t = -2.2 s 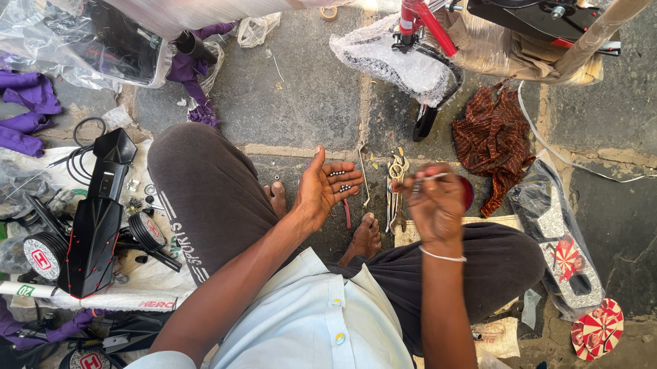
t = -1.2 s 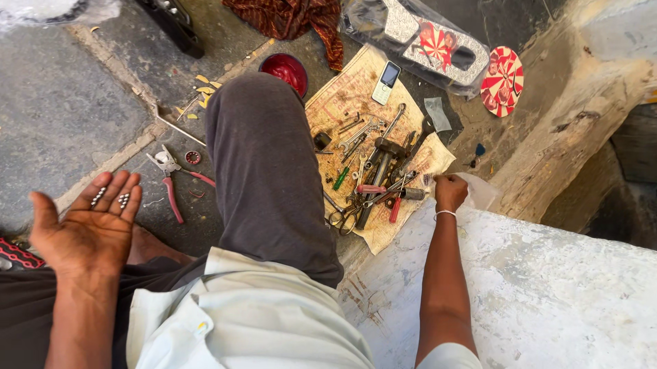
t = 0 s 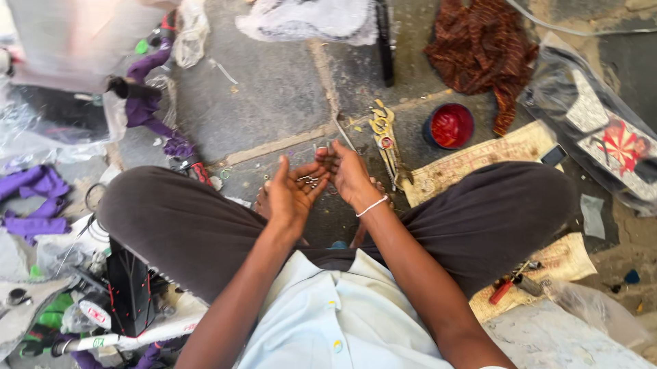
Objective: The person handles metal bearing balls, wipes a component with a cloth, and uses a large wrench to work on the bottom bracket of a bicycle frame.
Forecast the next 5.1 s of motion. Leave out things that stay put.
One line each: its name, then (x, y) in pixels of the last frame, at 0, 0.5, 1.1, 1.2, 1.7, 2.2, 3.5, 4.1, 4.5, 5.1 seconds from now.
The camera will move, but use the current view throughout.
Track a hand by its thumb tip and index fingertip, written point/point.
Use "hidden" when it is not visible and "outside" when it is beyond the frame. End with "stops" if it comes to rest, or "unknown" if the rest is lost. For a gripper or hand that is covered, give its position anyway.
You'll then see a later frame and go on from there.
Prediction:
handful of steel bearing balls: (309, 181) (339, 165) (440, 110) (443, 108) (373, 137) (360, 138) hidden hidden hidden hidden
silver bearing cup: (387, 142) (387, 142) (369, 144) (365, 145) (349, 146) (351, 143) (344, 132) (339, 131) (340, 128) (346, 133)
left hand: (280, 159)/(314, 168) (308, 149)/(319, 153) (390, 148)/(393, 139) (391, 141)/(386, 130) (346, 136)/(352, 141) (350, 132)/(357, 139) (339, 127)/(347, 132) (334, 125)/(342, 128) (339, 125)/(345, 130) (341, 127)/(348, 133)
right hand: (333, 138)/(319, 151) (344, 145)/(338, 152) (460, 91)/(450, 102) (463, 88)/(449, 98) (365, 143)/(362, 137) (360, 140)/(356, 136) (363, 156)/(344, 131) (362, 153)/(342, 127) (362, 155)/(341, 128) (361, 140)/(356, 117)

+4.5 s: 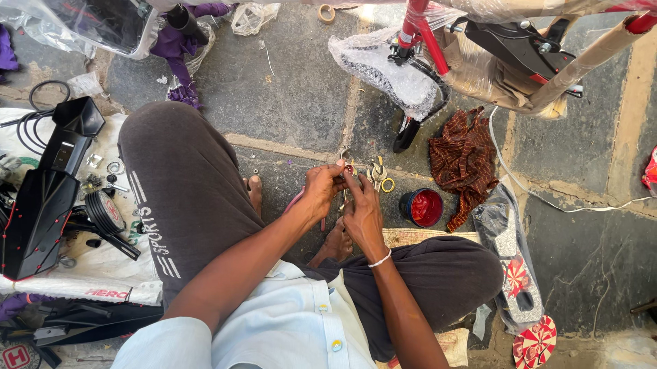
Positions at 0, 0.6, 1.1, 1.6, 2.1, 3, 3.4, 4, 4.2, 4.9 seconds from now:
silver bearing cup: (347, 170) (351, 179) (355, 178) (358, 179) (359, 174) (388, 194) (387, 197) (389, 199) (391, 197) (393, 194)
left hand: (343, 164)/(345, 172) (345, 168)/(347, 177) (350, 168)/(349, 167) (353, 176)/(358, 169) (355, 171)/(359, 165) (383, 175)/(389, 197) (384, 177)/(383, 201) (383, 182)/(395, 198) (385, 187)/(400, 192) (391, 200)/(399, 184)
right hand: (353, 204)/(350, 171) (360, 192)/(366, 170) (451, 202)/(445, 203) (424, 217)/(426, 221) (439, 215)/(429, 210) (429, 219)/(412, 199) (421, 209)/(398, 193) (429, 218)/(401, 198) (427, 224)/(402, 196) (417, 236)/(401, 206)

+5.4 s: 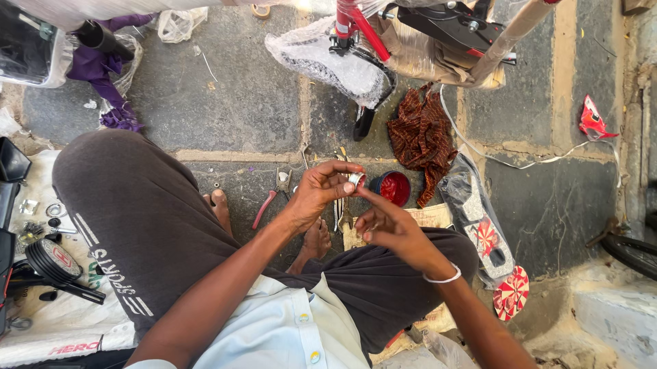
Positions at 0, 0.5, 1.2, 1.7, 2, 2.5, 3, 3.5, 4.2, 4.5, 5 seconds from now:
silver bearing cup: (356, 180) (354, 177) (321, 186) (303, 191) stops
brown patterned cloth: (422, 133) (422, 133) (422, 133) (422, 133) (451, 142) (507, 140) (297, 118) (233, 116) (250, 97) (211, 90) (192, 115)
left hand: (354, 187)/(360, 168) (352, 186)/(343, 151) (284, 163)/(266, 163) (272, 177)/(266, 176) (273, 192)/(258, 181) (356, 110)/(359, 110) (308, 144)/(314, 147) (255, 128)/(278, 144) (243, 104)/(245, 93) (196, 75)/(196, 49) (202, 109)/(191, 89)
right hand: (370, 231)/(361, 186) (358, 227)/(362, 181) (299, 200)/(306, 168) (427, 118)/(453, 110) (421, 134)/(435, 141) (489, 163)/(486, 136) (311, 119)/(300, 113) (263, 100)/(254, 100) (259, 146)/(259, 146) (350, 167)/(336, 139) (364, 195)/(402, 179)

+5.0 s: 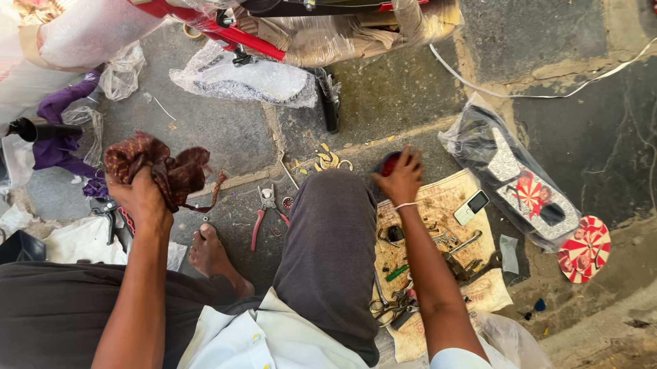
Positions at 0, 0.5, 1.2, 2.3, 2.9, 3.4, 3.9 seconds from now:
brown patterned cloth: (156, 167) (165, 140) (134, 155) outside stops
tub of red grease: (393, 167) (420, 158) hidden hidden hidden hidden hidden
left hand: (151, 163)/(133, 149) (128, 132)/(133, 118) (151, 179)/(189, 147) (49, 359)/(32, 358) outside outside outside
right hand: (372, 176)/(411, 145) (412, 139)/(423, 121) (174, 151)/(180, 135) (247, 144)/(241, 121) (261, 149)/(262, 128) (266, 146)/(270, 126) (264, 151)/(268, 132)

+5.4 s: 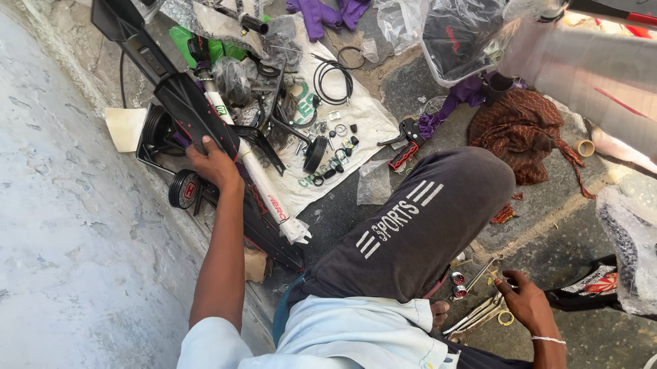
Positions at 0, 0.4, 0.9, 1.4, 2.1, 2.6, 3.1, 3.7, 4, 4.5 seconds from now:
black plastic mudguard: (174, 87) (190, 85) (201, 110) (201, 110) (201, 110) (201, 110) (201, 110) (201, 110) (201, 110) hidden
black three-armed ring bracket: (266, 72) (266, 72) (266, 72) (327, 90) (445, 124) (537, 252) (547, 291) (531, 275) (507, 261) (494, 230)
left hand: (205, 137)/(204, 139) (189, 116)/(160, 116) (309, 104)/(277, 81) (256, 83)/(252, 65) (450, 149)/(433, 151) (545, 234)/(538, 245) (547, 263)/(546, 270) (546, 246)/(540, 252) (519, 234)/(510, 236) (510, 220)/(505, 220)
right hand: (497, 281)/(506, 276) (498, 286)/(507, 280) (493, 288)/(503, 284) (494, 294)/(504, 290) (479, 290)/(509, 266) (551, 309)/(645, 311) (560, 321)/(543, 307) (543, 290)/(544, 291) (509, 291)/(511, 294) (458, 295)/(468, 290)

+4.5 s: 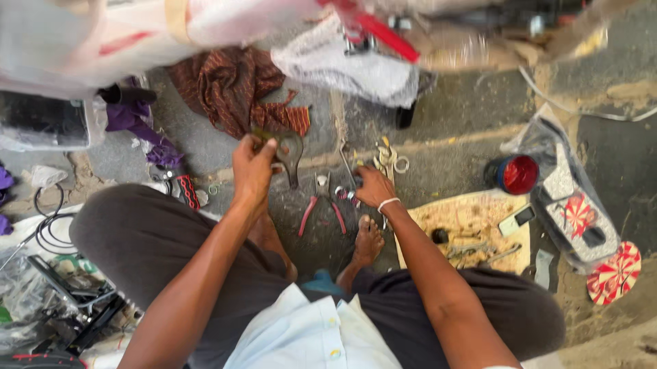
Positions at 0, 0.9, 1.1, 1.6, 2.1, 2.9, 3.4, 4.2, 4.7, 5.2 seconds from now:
silver bearing cup: (352, 196) (381, 184) (381, 186) hidden hidden hidden hidden hidden hidden hidden
right hand: (358, 186)/(361, 172) (391, 165)/(393, 162) (408, 164)/(400, 128) unknown

